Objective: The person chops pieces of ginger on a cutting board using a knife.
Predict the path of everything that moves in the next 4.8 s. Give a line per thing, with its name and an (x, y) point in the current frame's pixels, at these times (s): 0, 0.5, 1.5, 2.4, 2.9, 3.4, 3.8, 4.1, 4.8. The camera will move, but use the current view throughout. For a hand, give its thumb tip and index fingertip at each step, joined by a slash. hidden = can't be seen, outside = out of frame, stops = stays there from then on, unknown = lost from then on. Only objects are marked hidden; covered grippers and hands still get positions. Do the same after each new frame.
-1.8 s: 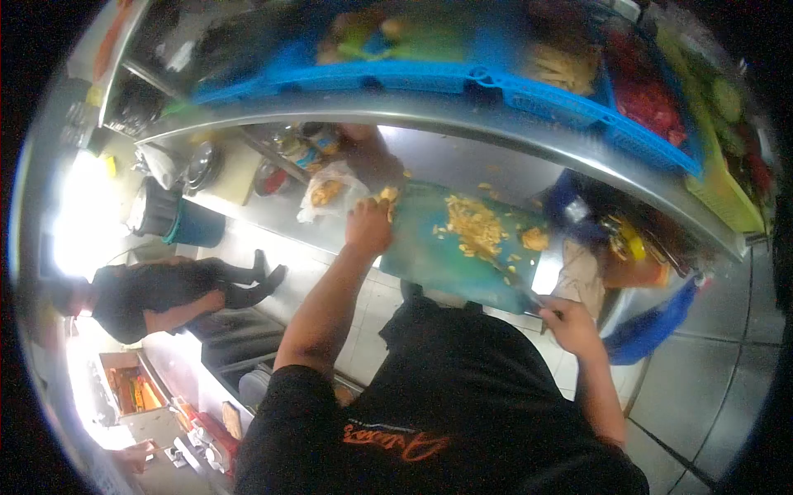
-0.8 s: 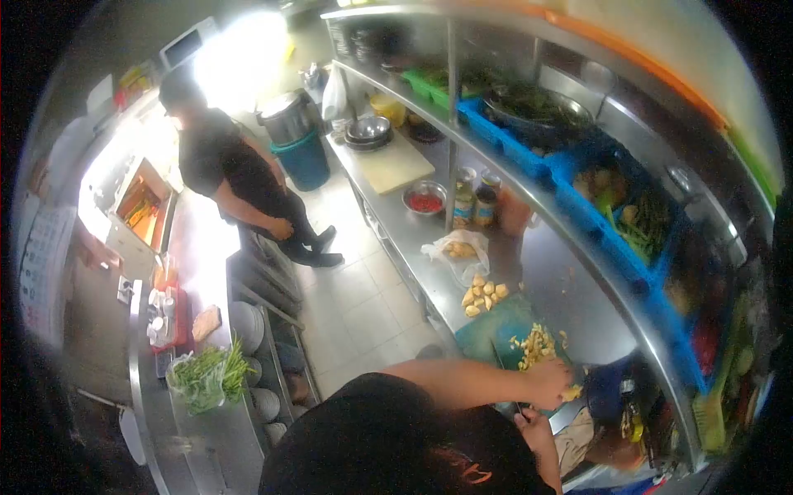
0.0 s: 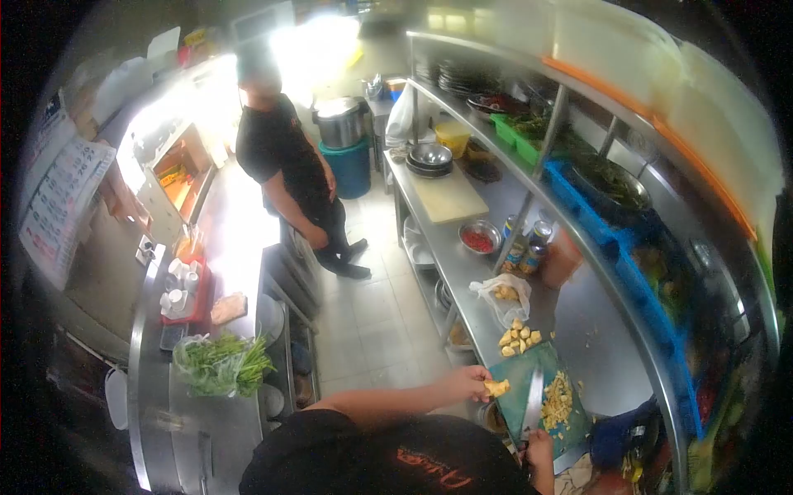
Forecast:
large kitchen knife: (534, 402) (530, 397) (523, 417) (542, 379) (532, 389) (553, 409) (547, 392) (549, 392) (539, 395)
knob of ginger: (496, 387) (456, 374) (499, 381) (534, 377) (527, 380) (522, 385) (533, 393) (531, 386) (527, 390)
left hand: (484, 393)/(491, 383) (452, 381)/(459, 368) (498, 387)/(498, 376) (533, 374)/(537, 363) (526, 379)/(531, 375) (524, 385)/(526, 380) (532, 396)/(536, 389) (529, 387)/(531, 382) (523, 392)/(525, 387)
right hand: (530, 433)/(526, 438) (522, 428)/(518, 433) (537, 449)/(538, 450) (557, 424)/(558, 410) (545, 423)/(548, 407) (555, 435)/(556, 427) (555, 425)/(560, 413) (558, 429)/(558, 418) (546, 424)/(547, 416)

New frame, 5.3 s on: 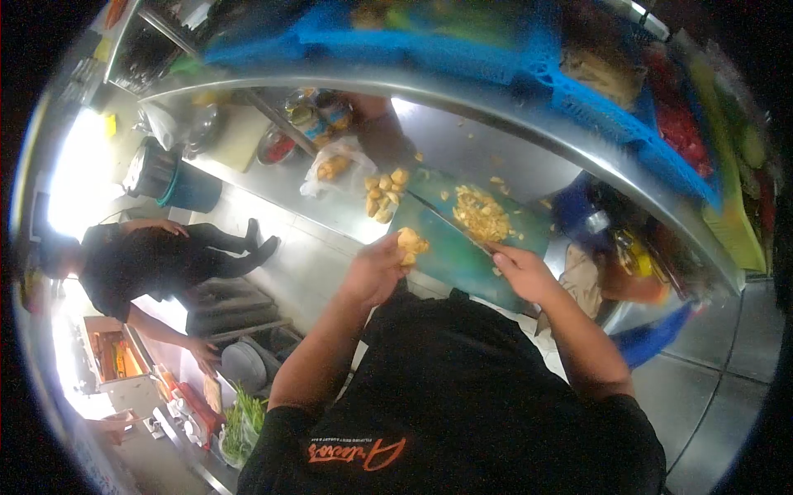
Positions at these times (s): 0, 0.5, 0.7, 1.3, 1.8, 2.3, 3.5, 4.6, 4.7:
large kitchen knife: (454, 224) (406, 252) (429, 250) (449, 241) (448, 238) (442, 242) (420, 258) (422, 255) (431, 251)
knob of ginger: (410, 245) (427, 237) (415, 234) (412, 233) (413, 239) (422, 234) (414, 246) (420, 254) (420, 260)
left hand: (402, 248)/(415, 234) (418, 239)/(433, 225) (405, 239)/(414, 227) (410, 238)/(403, 223) (408, 243)/(409, 227) (417, 236)/(424, 221) (399, 250)/(412, 239) (417, 264)/(424, 252) (418, 266)/(424, 251)
right hand: (494, 257)/(491, 244) (465, 273)/(460, 252) (479, 276)/(475, 259) (480, 273)/(482, 271) (482, 270)/(483, 265) (480, 277)/(476, 262) (469, 288)/(465, 265) (472, 286)/(467, 263) (475, 279)/(473, 260)

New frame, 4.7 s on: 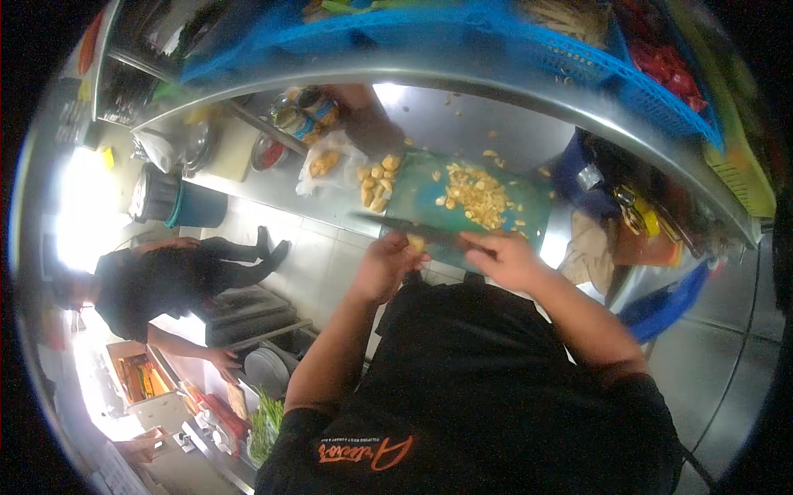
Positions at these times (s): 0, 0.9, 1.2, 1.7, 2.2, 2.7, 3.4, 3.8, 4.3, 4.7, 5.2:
large kitchen knife: (425, 233) (420, 227) (444, 216) (447, 208) (449, 204) (448, 206) (463, 201) (411, 207) (398, 228) (422, 210) (405, 229)
knob of ginger: (415, 243) (412, 240) (413, 231) (412, 231) (417, 227) (422, 211) (416, 219) (404, 215) (402, 215) (401, 216) (413, 211)
left hand: (413, 249)/(418, 233) (406, 234)/(416, 221) (400, 234)/(413, 224) (402, 233)/(415, 223) (402, 230)/(416, 217) (422, 218)/(424, 203) (404, 220)/(414, 207) (395, 215)/(400, 200) (397, 233)/(406, 208) (389, 213)/(398, 194) (399, 220)/(408, 207)
right hand: (473, 255)/(470, 236) (473, 258)/(466, 237) (479, 243)/(478, 224) (486, 238)/(483, 226) (490, 235)/(487, 221) (487, 240)/(482, 221) (498, 231)/(497, 220) (470, 242)/(463, 220) (460, 256)/(453, 230) (478, 249)/(473, 226) (468, 255)/(462, 225)

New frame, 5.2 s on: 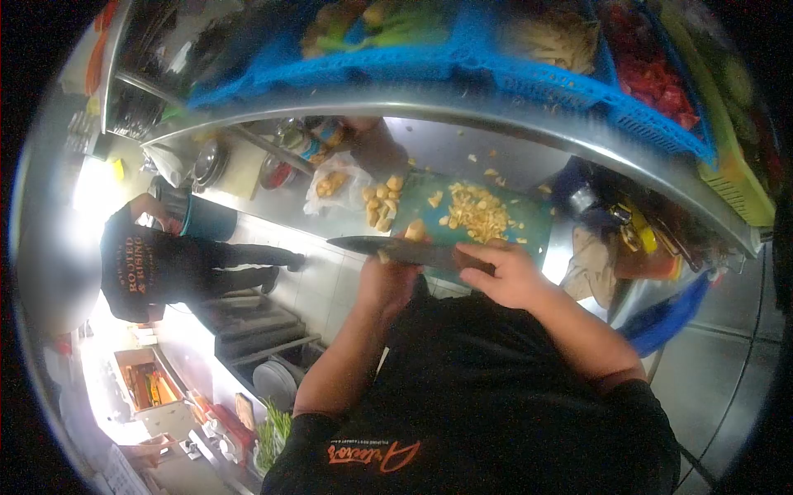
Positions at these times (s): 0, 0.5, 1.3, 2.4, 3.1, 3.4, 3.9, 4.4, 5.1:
large kitchen knife: (406, 251) (429, 237) (416, 256) (434, 256) (446, 223) (423, 181) (410, 178) (367, 247) (398, 224)
knob of ginger: (415, 233) (411, 238) (417, 241) (413, 253) (394, 239) (424, 248) (412, 247) (390, 235) (386, 245)
left hand: (401, 242)/(410, 229) (394, 243)/(406, 235) (415, 260)/(416, 233) (398, 259)/(409, 253) (398, 251)/(392, 230) (414, 263)/(419, 238) (417, 256)/(407, 237) (401, 254)/(401, 234) (380, 249)/(393, 242)
right hand: (467, 275)/(461, 247) (475, 267)/(476, 245) (479, 283)/(471, 255) (482, 277)/(479, 251) (478, 260)/(481, 275) (430, 234)/(432, 241) (422, 240)/(426, 235) (440, 272)/(431, 244) (454, 265)/(445, 245)

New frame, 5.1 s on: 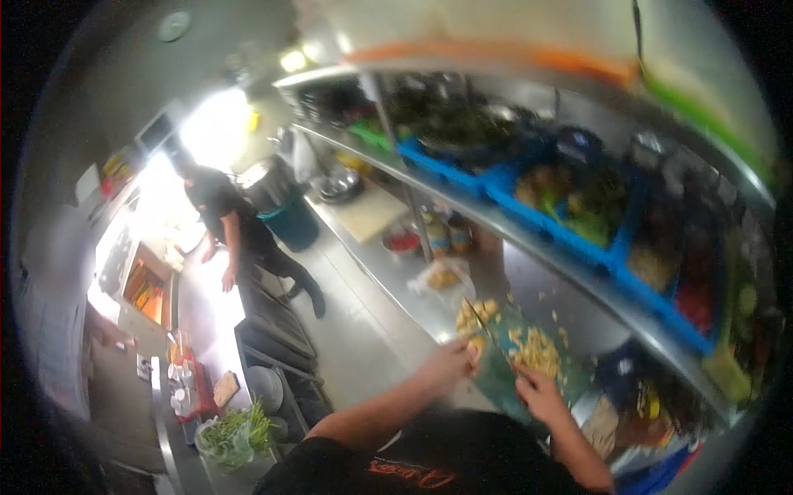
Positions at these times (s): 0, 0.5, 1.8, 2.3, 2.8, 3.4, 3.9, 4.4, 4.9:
large kitchen knife: (491, 337) (515, 352) (531, 358) (482, 342) (514, 354) (499, 354) (506, 359) (487, 356) (487, 350)
knob of ginger: (475, 346) (479, 363) (477, 352) (478, 338) (480, 349) (481, 352) (472, 357) (482, 367) (478, 356)
left hand: (471, 347)/(479, 348) (474, 357)/(484, 356) (468, 351)/(481, 345) (482, 341)/(487, 328) (474, 348)/(482, 343) (476, 359)/(483, 350) (469, 360)/(474, 352) (476, 364)/(483, 361) (480, 369)/(485, 355)
right hand: (515, 383)/(514, 367) (523, 382)/(518, 376) (528, 385)/(525, 378) (518, 383)/(522, 359) (528, 387)/(529, 375) (525, 388)/(524, 376) (525, 389)/(526, 382) (515, 384)/(518, 374) (513, 385)/(515, 372)

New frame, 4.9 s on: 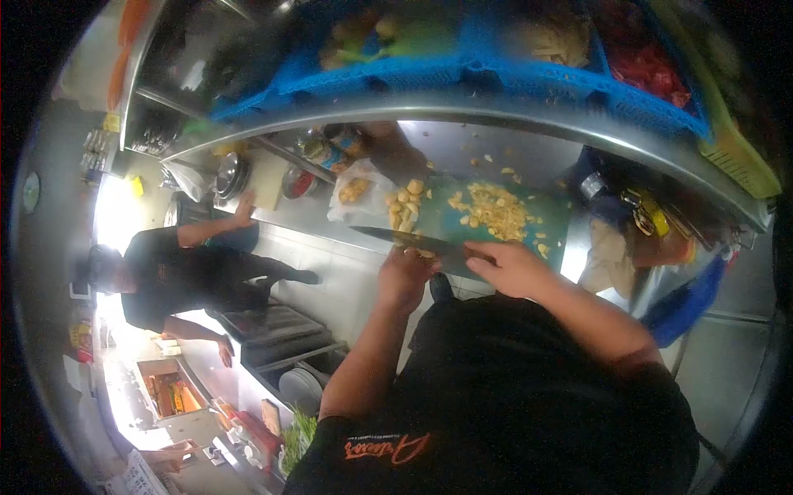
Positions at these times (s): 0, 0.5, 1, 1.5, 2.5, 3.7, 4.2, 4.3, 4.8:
large kitchen knife: (421, 243) (406, 254) (437, 249) (450, 234) (489, 238) (566, 214) (554, 208) (554, 210) (570, 220)
knob of ginger: (423, 250) (424, 244) (424, 258) (416, 255) (419, 240) (380, 222) stops
left hand: (434, 262)/(431, 244) (424, 265)/(430, 255) (416, 260)/(424, 246) (408, 258)/(416, 246) (409, 247)/(410, 234) (456, 241)/(430, 214) (490, 218)/(463, 191) (494, 219)/(470, 191) (418, 195)/(403, 174)
right hand: (472, 265)/(470, 246) (460, 270)/(457, 247) (481, 268)/(477, 249) (490, 256)/(487, 236) (522, 259)/(525, 252) (592, 257)/(602, 234) (584, 254)/(591, 227) (585, 255)/(592, 228) (597, 263)/(602, 239)

